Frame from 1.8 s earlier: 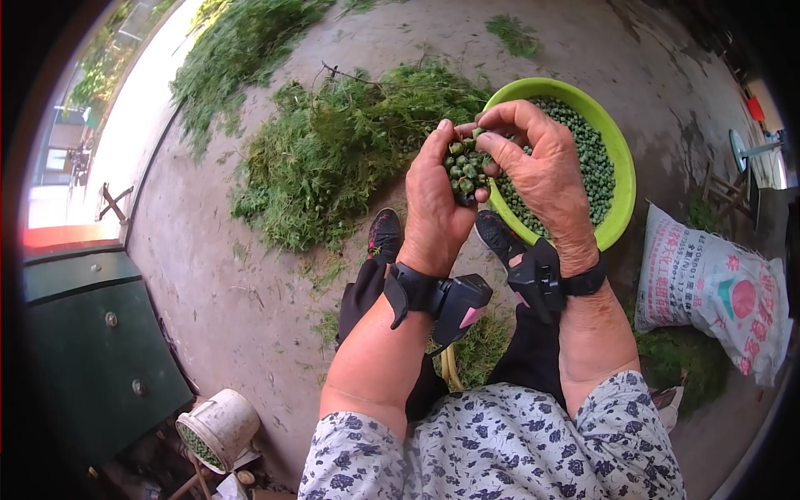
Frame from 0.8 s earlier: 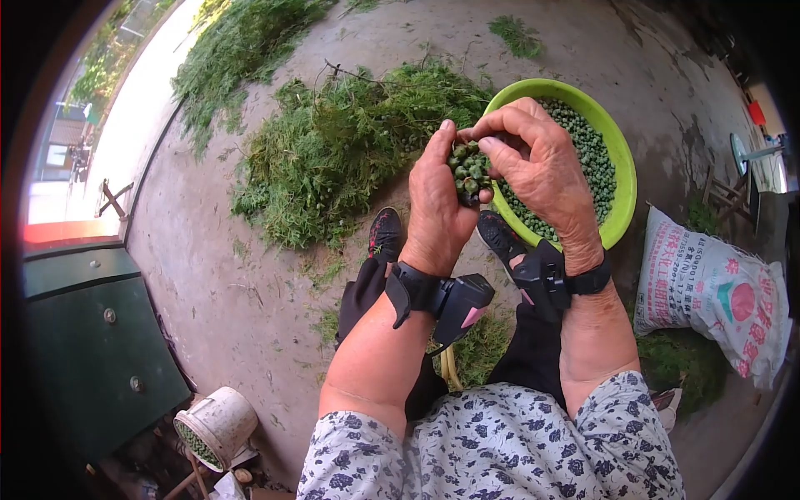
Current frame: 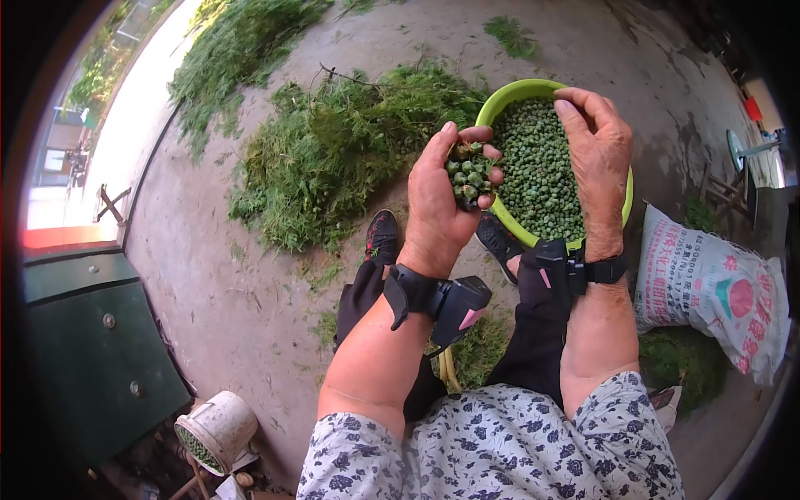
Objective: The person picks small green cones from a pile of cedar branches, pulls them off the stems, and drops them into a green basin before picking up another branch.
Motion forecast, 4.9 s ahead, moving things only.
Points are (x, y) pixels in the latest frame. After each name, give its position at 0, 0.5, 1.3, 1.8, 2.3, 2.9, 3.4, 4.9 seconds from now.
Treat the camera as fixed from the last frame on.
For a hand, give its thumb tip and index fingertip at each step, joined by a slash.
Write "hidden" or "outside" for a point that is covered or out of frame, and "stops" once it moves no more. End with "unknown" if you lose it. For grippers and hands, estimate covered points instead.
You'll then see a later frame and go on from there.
left hand: (444, 126)/(481, 132) (450, 127)/(485, 130) (435, 125)/(472, 132) (423, 124)/(464, 124) (421, 124)/(462, 126) (445, 128)/(475, 137) (433, 127)/(455, 133) (430, 126)/(460, 136)
right hand: (561, 104)/(563, 97) (487, 144)/(481, 141) (472, 149)/(470, 140) (595, 105)/(602, 91) (556, 116)/(550, 93) (486, 128)/(478, 124) (472, 145)/(465, 129) (486, 130)/(479, 121)

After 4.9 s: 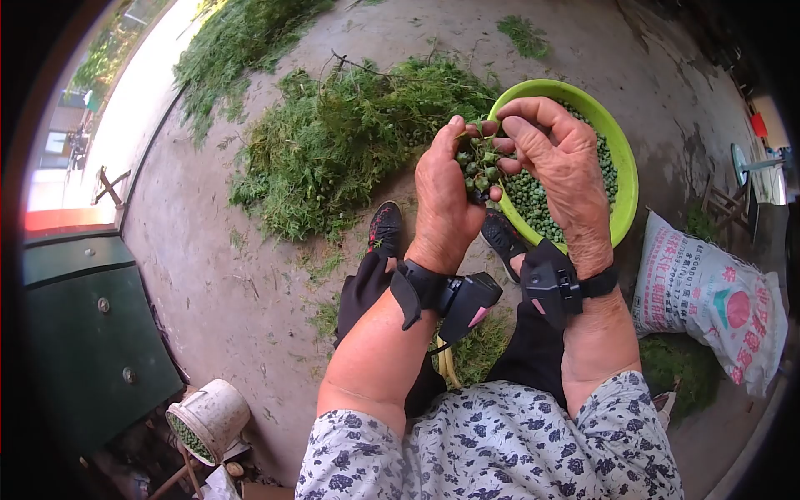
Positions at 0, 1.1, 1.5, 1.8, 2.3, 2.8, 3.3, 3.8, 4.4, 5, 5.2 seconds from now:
bunch of small green cones with stems: (479, 166) (472, 165) (469, 161) (456, 158) (439, 151) (434, 150) (454, 140) (458, 144) (456, 146) (469, 156) (458, 152)
left hand: (453, 117)/(482, 129) (445, 118)/(475, 128) (442, 118)/(479, 124) (431, 123)/(460, 117) (410, 122)/(438, 119) (409, 118)/(431, 117) (429, 105)/(455, 102) (435, 111)/(451, 112) (437, 111)/(450, 109) (450, 119)/(468, 115) (433, 114)/(455, 106)
right hand: (512, 125)/(506, 116) (497, 158)/(484, 143) (536, 125)/(530, 116) (606, 110)/(611, 90) (464, 172)/(463, 130) (456, 170)/(444, 134) (482, 152)/(476, 130) (486, 139)/(487, 124) (554, 111)/(555, 96) (497, 121)/(498, 112) (498, 128)/(497, 112)

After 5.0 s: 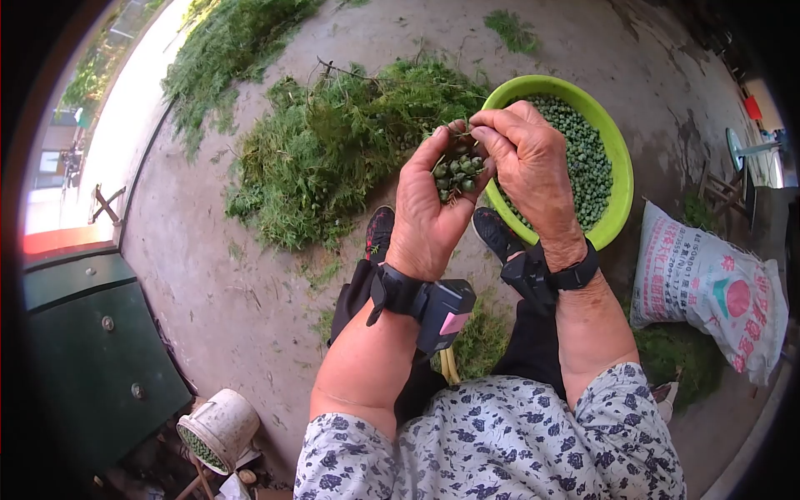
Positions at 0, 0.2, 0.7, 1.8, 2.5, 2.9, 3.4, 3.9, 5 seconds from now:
bunch of small green cones with stems: (458, 169) (447, 164) (448, 166) (436, 163) (442, 161) stops
left hand: (437, 131)/(455, 126) (419, 128)/(441, 118) (425, 129)/(447, 124) (412, 126)/(431, 120) (420, 128)/(441, 122) (413, 125)/(433, 119) (415, 125)/(435, 118) (418, 124)/(437, 118) (423, 123)/(439, 117)
right hand: (485, 132)/(485, 123) (485, 140)/(484, 124) (484, 143)/(485, 132) (463, 178)/(457, 146) (490, 150)/(488, 132) (522, 141)/(520, 115) (485, 157)/(481, 139) (504, 146)/(505, 123) (492, 144)/(493, 128)

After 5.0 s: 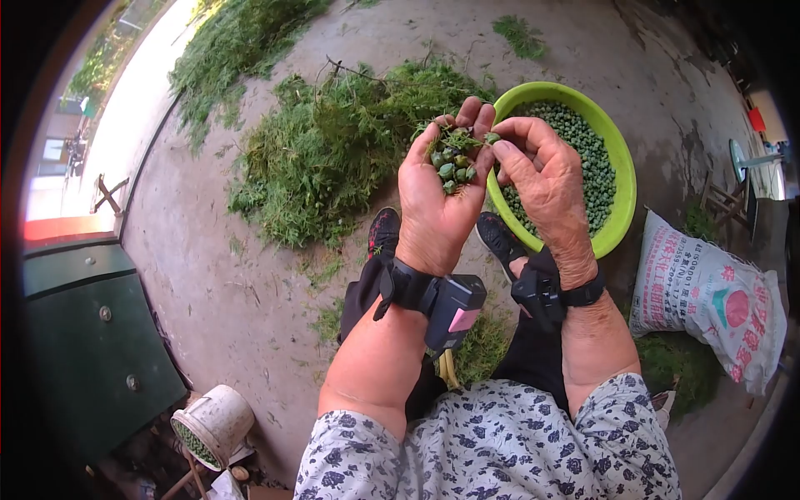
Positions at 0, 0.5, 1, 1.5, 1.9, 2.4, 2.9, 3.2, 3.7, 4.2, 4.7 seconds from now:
bunch of small green cones with stems: (454, 160) (459, 164) (465, 168) (467, 171) (456, 164) (452, 164) (439, 160) (435, 158) (438, 160) (440, 159) (444, 163)
left hand: (433, 124)/(450, 118) (437, 125)/(455, 120) (447, 127)/(467, 118) (450, 130)/(470, 120) (435, 128)/(456, 116) (433, 127)/(454, 116) (414, 124)/(434, 110) (412, 127)/(431, 110) (411, 127)/(431, 109) (415, 128)/(437, 110) (420, 129)/(442, 112)
right hand: (502, 146)/(502, 131) (494, 156)/(493, 140) (495, 145)/(485, 130) (492, 159)/(480, 137) (501, 155)/(491, 134) (503, 143)/(494, 134) (469, 177)/(466, 164) (482, 168)/(477, 157) (465, 175)/(463, 160) (487, 148)/(478, 135) (474, 166)/(471, 146)

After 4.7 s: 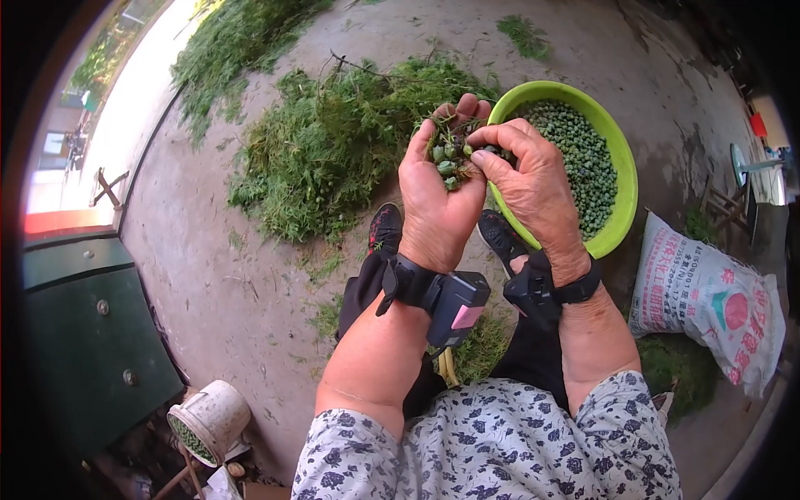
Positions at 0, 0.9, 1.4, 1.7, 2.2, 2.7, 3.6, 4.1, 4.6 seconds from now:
left hand: (426, 123)/(449, 106) (429, 122)/(453, 110) (435, 127)/(465, 110) (434, 127)/(464, 109) (436, 128)/(461, 112) (434, 127)/(461, 114) (431, 124)/(456, 107) (440, 125)/(467, 108) (433, 124)/(463, 108)
right hand: (480, 160)/(477, 140) (480, 174)/(480, 160) (494, 135)/(492, 128) (508, 129)/(502, 118) (481, 150)/(481, 129) (499, 143)/(506, 125) (525, 132)/(526, 115) (484, 162)/(482, 141) (506, 147)/(491, 125)

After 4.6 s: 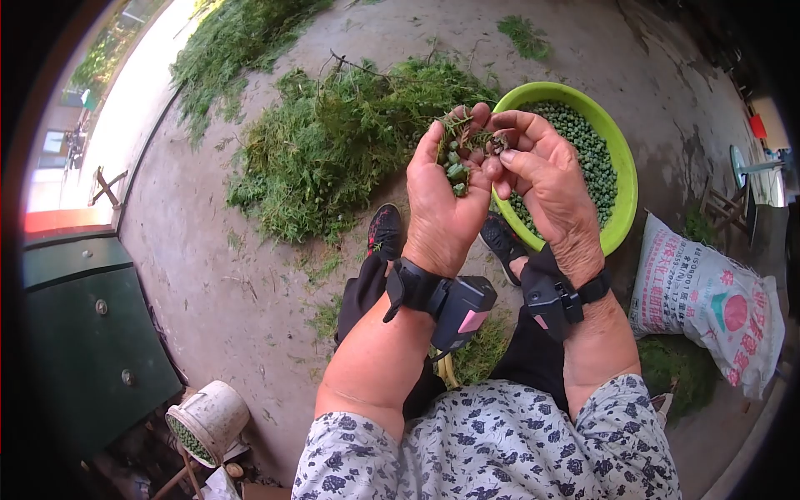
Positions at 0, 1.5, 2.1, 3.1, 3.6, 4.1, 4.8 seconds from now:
bunch of small green cones with stems: (458, 160) (457, 164) (461, 169) (459, 169) (467, 176) stops
left hand: (435, 125)/(465, 109) (436, 124)/(465, 109) (445, 126)/(468, 112) (437, 123)/(474, 112) (454, 125)/(474, 125) (436, 116)/(484, 112) (443, 117)/(491, 114)
right hand: (509, 149)/(493, 126) (490, 149)/(486, 138) (491, 141)/(492, 131) (500, 142)/(492, 135) (499, 137)/(489, 131) (486, 153)/(477, 136) (476, 155)/(472, 140)

